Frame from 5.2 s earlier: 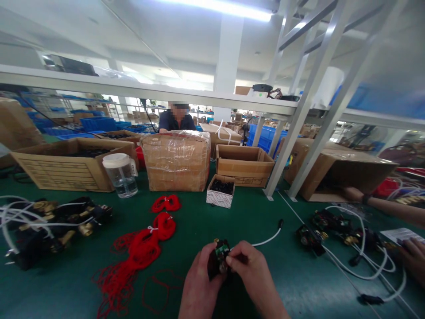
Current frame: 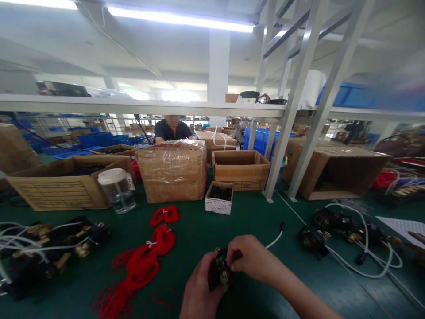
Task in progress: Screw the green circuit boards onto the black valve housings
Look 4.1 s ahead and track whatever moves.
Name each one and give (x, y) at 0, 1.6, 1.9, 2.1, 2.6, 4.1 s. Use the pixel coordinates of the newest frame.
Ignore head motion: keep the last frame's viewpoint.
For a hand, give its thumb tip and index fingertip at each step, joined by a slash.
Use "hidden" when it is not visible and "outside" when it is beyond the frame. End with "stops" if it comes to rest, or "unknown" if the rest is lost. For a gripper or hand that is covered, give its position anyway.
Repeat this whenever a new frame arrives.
small black plastic part: hidden (234, 286) (236, 297) (236, 288) (236, 272) hidden
right hand: (236, 270)/(230, 269) (235, 290)/(240, 289) (234, 305)/(238, 305) unknown

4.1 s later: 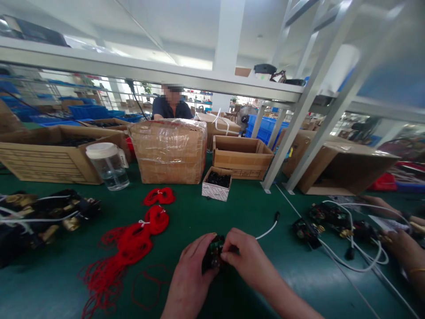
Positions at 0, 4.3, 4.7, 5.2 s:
black valve housing with green circuit board and white cable: (216, 253) (281, 199) stops
black valve housing with green circuit board and white cable: hidden (198, 214) (219, 240) (216, 249)
left hand: (208, 268)/(215, 237) (210, 221)/(189, 195) (221, 257)/(211, 225) (218, 265)/(213, 230)

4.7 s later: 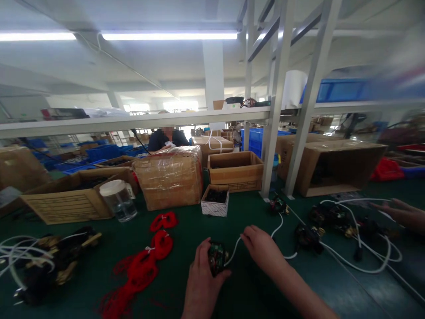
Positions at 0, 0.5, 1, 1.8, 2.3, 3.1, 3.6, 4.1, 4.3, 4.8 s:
black valve housing with green circuit board and white cable: (216, 257) (215, 267) (220, 268) stops
thin red rubber ring: hidden hidden outside (156, 316) outside (220, 275) (218, 271) (218, 270) (218, 274) (218, 266)
left hand: (222, 274)/(210, 243) (218, 283)/(212, 247) (226, 294)/(209, 256) outside unknown
right hand: (244, 236)/(244, 242) (244, 241)/(243, 244) (243, 247)/(240, 238) (249, 262)/(244, 250) outside/(202, 313) (229, 273)/(228, 275) (228, 267)/(227, 271) (227, 268)/(226, 271) (227, 273)/(226, 276) (228, 263)/(226, 264)

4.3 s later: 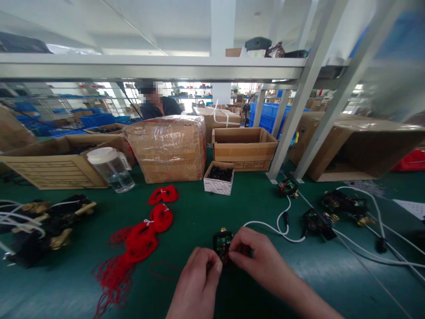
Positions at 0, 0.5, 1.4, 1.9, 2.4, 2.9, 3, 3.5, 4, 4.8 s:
thin red rubber ring: (224, 258) (223, 248) (222, 243) stops
left hand: (216, 258)/(219, 271) (214, 246)/(216, 255) (211, 238)/(215, 243) (211, 241)/(213, 240) (213, 238)/(217, 238) stops
right hand: (233, 255)/(232, 258) (234, 243)/(231, 245) (232, 237)/(230, 242) (230, 239)/(229, 246) (232, 237)/(229, 239) (234, 236)/(229, 235) (234, 236)/(229, 235) (232, 235)/(228, 235) (231, 235)/(226, 235) (229, 238)/(226, 236)

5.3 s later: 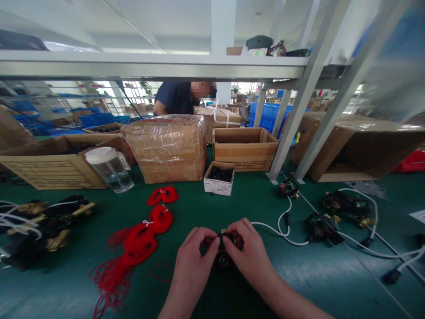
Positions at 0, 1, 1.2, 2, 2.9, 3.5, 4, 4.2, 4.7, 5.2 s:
small black plastic part: hidden hidden hidden hidden hidden hidden (227, 189) (241, 240) (240, 253) (246, 248)
left hand: (215, 238)/(218, 243) (214, 240)/(217, 244) (215, 240)/(217, 243) (215, 265)/(217, 239) (216, 275)/(213, 235) unknown
right hand: (228, 239)/(226, 237) (229, 236)/(227, 236) (230, 238)/(226, 235) (240, 263)/(226, 234) (243, 205)/(240, 201) (212, 178)/(213, 175) (226, 191)/(226, 191) (240, 236)/(240, 235) (242, 259)/(238, 243) (250, 249)/(249, 248)

